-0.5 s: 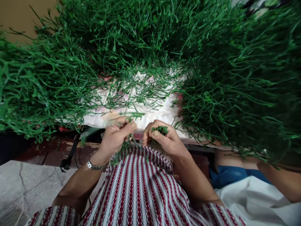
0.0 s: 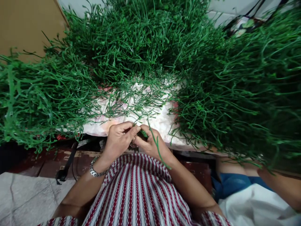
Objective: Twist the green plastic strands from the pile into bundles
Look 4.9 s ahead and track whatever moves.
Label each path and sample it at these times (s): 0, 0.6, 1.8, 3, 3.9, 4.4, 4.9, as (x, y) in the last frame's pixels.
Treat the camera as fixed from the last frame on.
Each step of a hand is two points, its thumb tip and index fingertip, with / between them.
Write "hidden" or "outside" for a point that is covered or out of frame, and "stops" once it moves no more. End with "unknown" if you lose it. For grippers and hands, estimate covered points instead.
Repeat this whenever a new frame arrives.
long green plastic sprig: (143, 129) (132, 135) (145, 127) (141, 133) (141, 138) (135, 138) (138, 131)
small bunch of short green plastic strands: (143, 134) (148, 145) (154, 130) (155, 135) (150, 138) (154, 144) (147, 135)
left hand: (140, 129)/(132, 138) (139, 130)/(134, 141) (143, 115)/(143, 107) (142, 137)/(138, 140) (139, 141)/(138, 144) (138, 142)/(133, 144) (143, 129)/(136, 132)
right hand: (133, 137)/(138, 138) (139, 151)/(135, 155) (143, 133)/(147, 134) (144, 142)/(146, 140) (141, 147)/(145, 147) (145, 151)/(146, 152) (136, 137)/(140, 138)

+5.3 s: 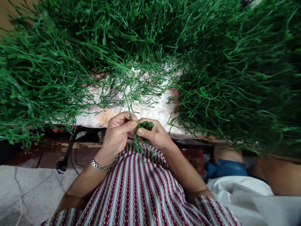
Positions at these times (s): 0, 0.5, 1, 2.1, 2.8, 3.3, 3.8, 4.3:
long green plastic sprig: (132, 121) (139, 121) (129, 123) (125, 108) (75, 69) hidden hidden hidden
small bunch of short green plastic strands: (145, 126) (146, 129) (147, 130) (140, 129) (160, 139) hidden hidden hidden
clump of loose green plastic strands: hidden hidden hidden hidden (111, 98) (111, 98) (111, 98) (117, 114)
left hand: (139, 121)/(134, 122) (139, 124)/(135, 130) (136, 124)/(134, 126) (133, 113)/(131, 119) (95, 112)/(96, 116) unknown
right hand: (137, 131)/(138, 130) (137, 136)/(138, 135) (137, 135)/(136, 139) (131, 131)/(134, 129) (156, 139)/(152, 142) unknown

